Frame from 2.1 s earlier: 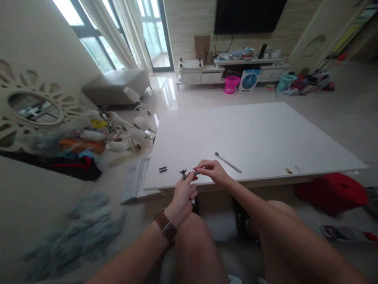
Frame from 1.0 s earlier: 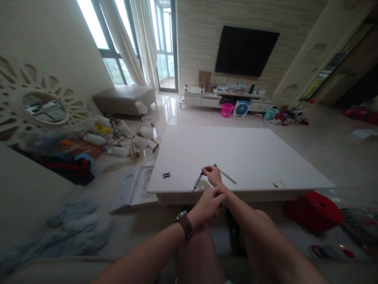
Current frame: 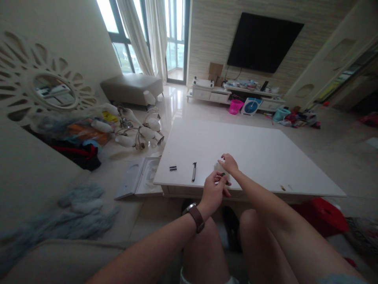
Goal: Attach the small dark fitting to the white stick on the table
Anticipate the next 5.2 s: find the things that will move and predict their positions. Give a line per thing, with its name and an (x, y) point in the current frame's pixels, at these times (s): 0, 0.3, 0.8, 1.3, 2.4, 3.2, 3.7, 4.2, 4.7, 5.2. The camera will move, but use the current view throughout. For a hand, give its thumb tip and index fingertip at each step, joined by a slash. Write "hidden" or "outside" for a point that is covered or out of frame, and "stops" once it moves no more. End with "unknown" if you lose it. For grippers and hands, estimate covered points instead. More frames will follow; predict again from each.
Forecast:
left hand: (228, 174)/(225, 178) (225, 172)/(221, 177) (218, 169)/(215, 171) (216, 170)/(214, 171) (215, 176)/(216, 175) (216, 177)/(217, 176) stops
right hand: (218, 161)/(220, 159) (229, 171)/(230, 170) (226, 174)/(227, 174) (226, 166)/(226, 167) (227, 168)/(230, 176) (220, 170)/(228, 179) stops

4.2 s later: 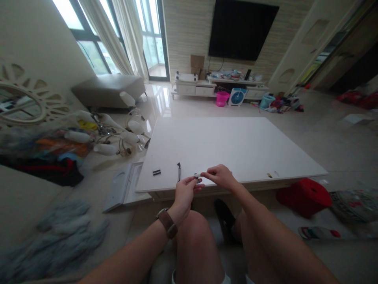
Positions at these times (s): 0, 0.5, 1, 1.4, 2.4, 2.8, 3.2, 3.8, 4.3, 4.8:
right hand: (203, 171)/(213, 178) (202, 169)/(212, 177) (202, 171)/(212, 179) (202, 173)/(209, 179) (206, 170)/(210, 175) (205, 177)/(212, 182) (205, 177)/(211, 182) (205, 176)/(212, 181) (203, 176)/(213, 182) (203, 178)/(212, 183)

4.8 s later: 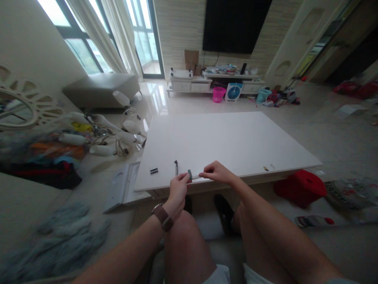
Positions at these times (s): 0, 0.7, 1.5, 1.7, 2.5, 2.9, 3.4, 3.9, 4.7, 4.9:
white toothbrush with dark bristles: (205, 174) (206, 172) (205, 167) (207, 173) (205, 168) (206, 172) (209, 168) (207, 175) (208, 176) (207, 170)
right hand: (200, 175)/(208, 179) (201, 173)/(208, 178) (199, 167)/(207, 173) (199, 171)/(208, 177) (197, 170)/(205, 174) (200, 168)/(208, 173) (200, 168)/(208, 173) (199, 176)/(211, 179) (201, 179)/(211, 181) (202, 180)/(203, 176)

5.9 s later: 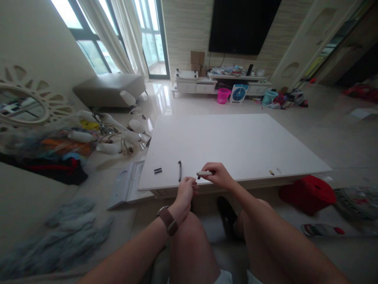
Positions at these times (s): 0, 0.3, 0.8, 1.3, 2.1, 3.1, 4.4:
right hand: (201, 176)/(201, 177) (200, 173)/(202, 175) (203, 168)/(206, 175) (200, 172)/(207, 178) (203, 169)/(212, 176) (203, 168)/(212, 175) (204, 177)/(215, 182)

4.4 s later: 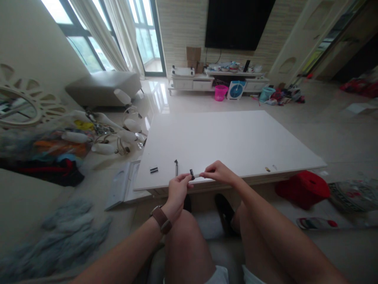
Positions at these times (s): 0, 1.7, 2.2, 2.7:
small dark razor cartridge: (192, 174) (201, 161) (228, 162) (227, 163)
white toothbrush with dark bristles: (207, 174) (219, 155) (245, 157) (203, 154)
left hand: (192, 175)/(193, 175) (200, 215)/(202, 216) (201, 213)/(203, 214) (202, 213)/(204, 212)
right hand: (199, 175)/(210, 180) (211, 160)/(213, 160) (238, 152)/(239, 155) (199, 154)/(202, 154)

